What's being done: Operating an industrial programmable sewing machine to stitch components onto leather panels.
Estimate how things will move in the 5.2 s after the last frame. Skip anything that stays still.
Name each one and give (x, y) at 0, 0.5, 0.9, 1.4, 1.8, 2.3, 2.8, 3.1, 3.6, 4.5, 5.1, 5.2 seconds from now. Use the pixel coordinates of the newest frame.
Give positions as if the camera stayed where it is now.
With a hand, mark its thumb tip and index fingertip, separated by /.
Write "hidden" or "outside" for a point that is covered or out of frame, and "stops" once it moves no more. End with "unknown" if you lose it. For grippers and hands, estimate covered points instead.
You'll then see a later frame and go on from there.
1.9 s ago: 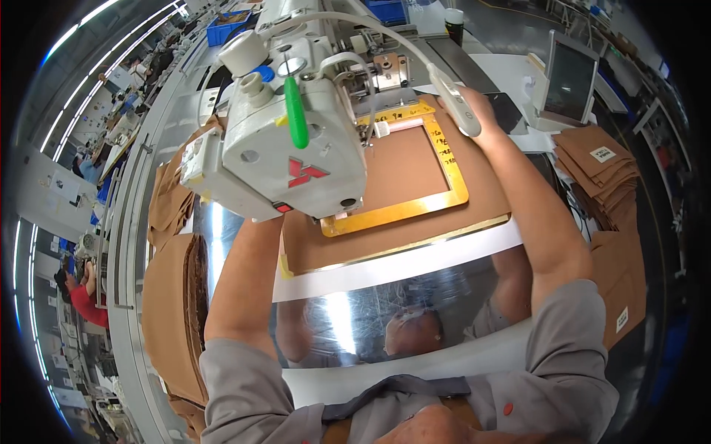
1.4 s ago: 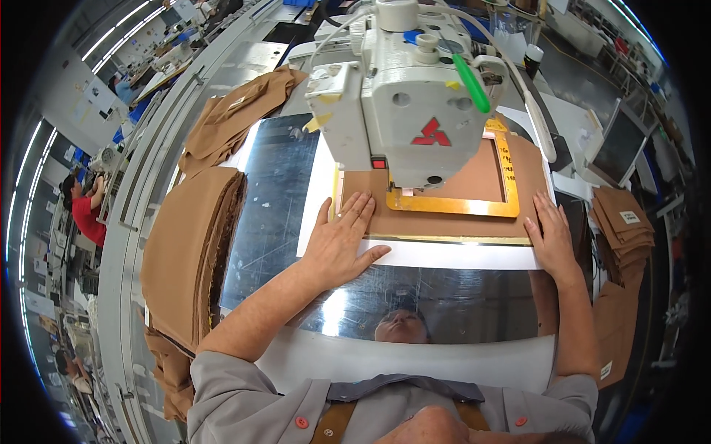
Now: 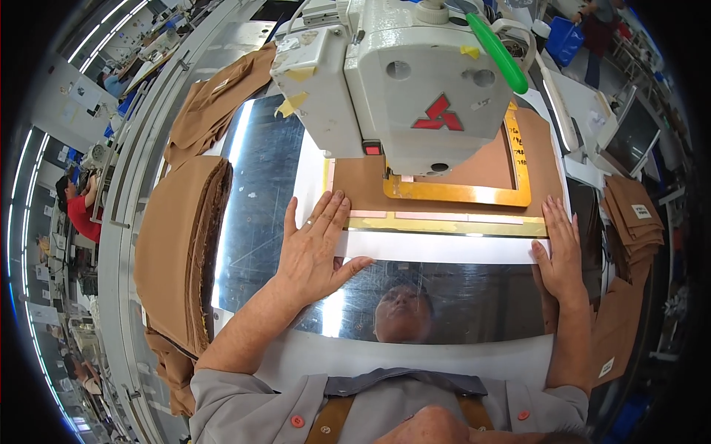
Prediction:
large brown fabric panel: (472, 169) (461, 159) (466, 159) (468, 156) (466, 156) (470, 143) (469, 140) (464, 145) (458, 150) (470, 156) stops
small brown pocket piece with white label: (634, 208) (634, 208) (634, 208) (634, 208) (634, 208) (634, 208) (634, 208) (634, 208) (634, 208) (634, 208) (642, 211) (647, 218)
left hand: (371, 261)/(341, 200) (366, 264)/(345, 206) (359, 260)/(343, 205) (356, 253)/(339, 198) (363, 244)/(349, 198) (367, 225)/(346, 183) (366, 224)/(350, 181) (360, 228)/(347, 188) (352, 222)/(338, 184) (338, 225)/(337, 207) (343, 229)/(342, 210) (344, 232)/(343, 209)
right hand: (534, 241)/(546, 204) (531, 245)/(544, 207) (537, 241)/(550, 216) (544, 232)/(554, 213) (551, 225)/(555, 217) (553, 216)/(560, 207) (551, 216)/(556, 206) (551, 220)/(553, 212) (547, 216)/(549, 208) (573, 216)/(577, 208) (636, 219)/(637, 219) (634, 223)/(635, 223)

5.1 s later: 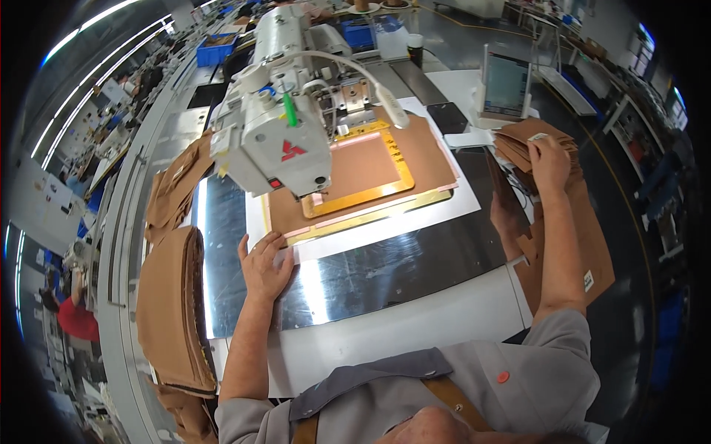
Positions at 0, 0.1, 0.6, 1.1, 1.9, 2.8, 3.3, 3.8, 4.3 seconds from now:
small brown pocket piece with white label: (531, 135) (529, 136) (390, 220) (389, 232) (393, 232) (372, 185) (356, 170) stops
left hand: (287, 253)/(282, 240) (287, 255)/(280, 237) (394, 296)/(393, 266) (377, 289)/(379, 276) (365, 290)/(374, 275) (343, 237)/(351, 224) (326, 224)/(327, 206) (335, 227)/(323, 206) (335, 224)/(324, 204)
right hand: (529, 145)/(531, 144) (520, 148)/(522, 147) (390, 238)/(388, 220) (378, 238)/(375, 207) (381, 226)/(386, 201) (359, 164)/(359, 155) (334, 153)/(338, 141) (331, 159)/(336, 148) (331, 163)/(332, 147)

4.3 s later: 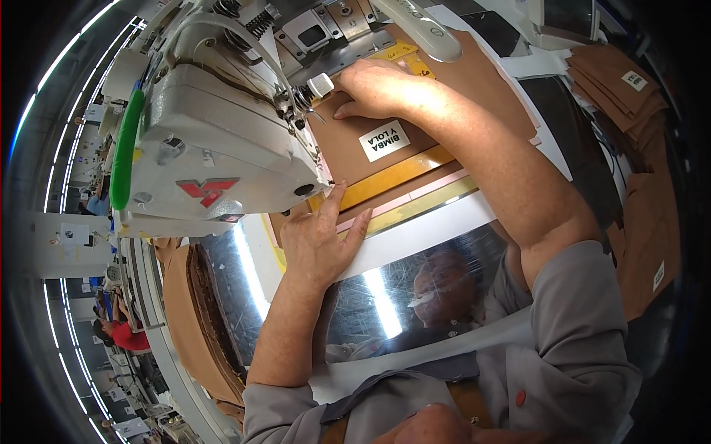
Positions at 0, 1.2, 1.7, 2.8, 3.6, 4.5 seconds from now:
right hand: (338, 118)/(336, 93) (317, 127)/(306, 112) (318, 113)/(314, 101) (325, 125)/(328, 105) (319, 112)/(321, 105) (331, 125)/(329, 122)

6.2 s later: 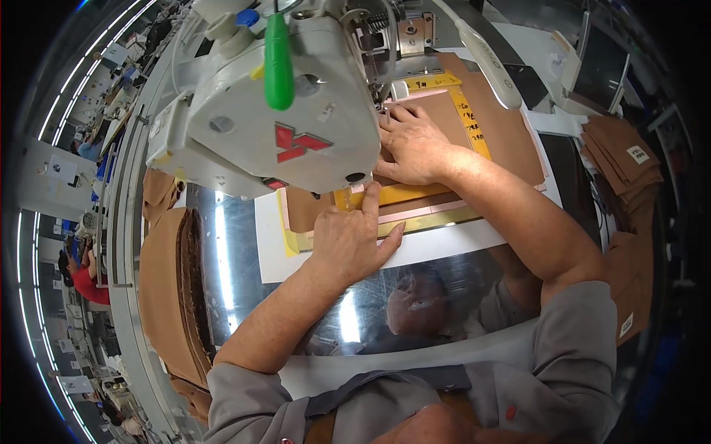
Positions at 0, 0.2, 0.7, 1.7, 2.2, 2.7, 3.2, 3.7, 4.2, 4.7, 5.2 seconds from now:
small brown pocket piece with white label: (424, 144) (420, 142) (418, 140) (419, 143) (410, 161) (413, 186) (419, 211) (425, 216) (420, 220) (420, 211) (425, 217)
left hand: (396, 224)/(370, 179) (406, 230)/(379, 186) (409, 225)/(379, 184) (413, 225)/(381, 184) (411, 250)/(387, 205) (330, 228)/(279, 213) (284, 179)/(225, 157) (292, 189)/(255, 175) (355, 235)/(344, 235) (369, 280)/(380, 266) (360, 273)/(364, 263)
right hand: (367, 167)/(360, 120) (371, 166)/(366, 123) (373, 164)/(368, 121) (373, 157)/(375, 129) (379, 163)/(373, 138) (391, 190)/(381, 156) (392, 216)/(385, 179) (395, 227)/(385, 187) (401, 225)/(386, 187) (397, 219)/(383, 184) (397, 224)/(385, 191)

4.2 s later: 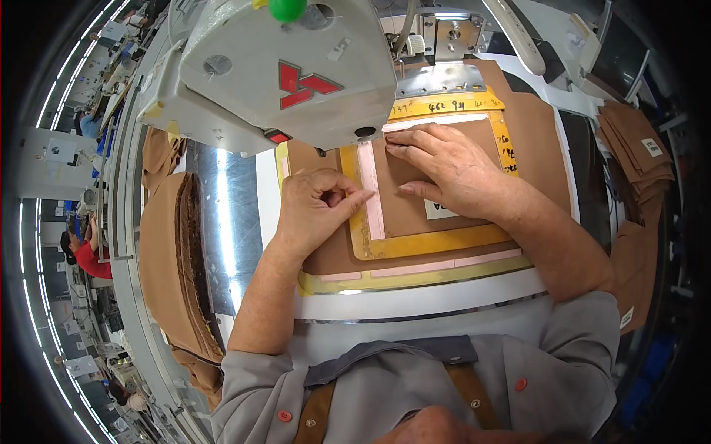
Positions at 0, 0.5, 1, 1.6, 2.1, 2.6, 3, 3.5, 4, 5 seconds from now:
left hand: (361, 198)/(349, 197) (374, 245)/(387, 231) (365, 238)/(369, 227) (371, 241)/(380, 231) (372, 243)/(381, 235) (346, 235)/(349, 218) (333, 271)/(332, 254) (316, 319)/(300, 296) (372, 75)/(377, 65) outside
right hand: (409, 189)/(395, 148) (405, 182)/(391, 146) (406, 188)/(394, 153) (400, 187)/(393, 153) (399, 186)/(394, 153) (398, 183)/(395, 157) (392, 172)/(391, 149) (404, 160)/(396, 147) (433, 289)/(432, 271) (438, 276)/(443, 267)

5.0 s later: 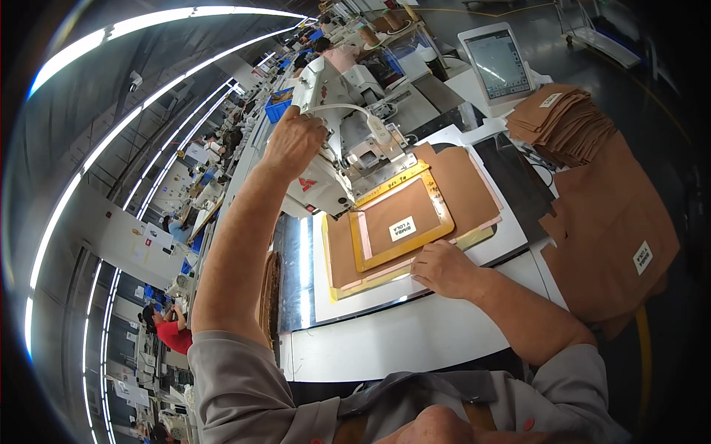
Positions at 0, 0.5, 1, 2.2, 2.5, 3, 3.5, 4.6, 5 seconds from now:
left hand: (314, 140)/(311, 145) (305, 174)/(302, 168) (316, 150)/(316, 154) (303, 163)/(303, 156) (306, 171)/(310, 161) (310, 143)/(306, 148) (311, 141)/(308, 142) (321, 156)/(315, 146) (328, 159)/(327, 163)

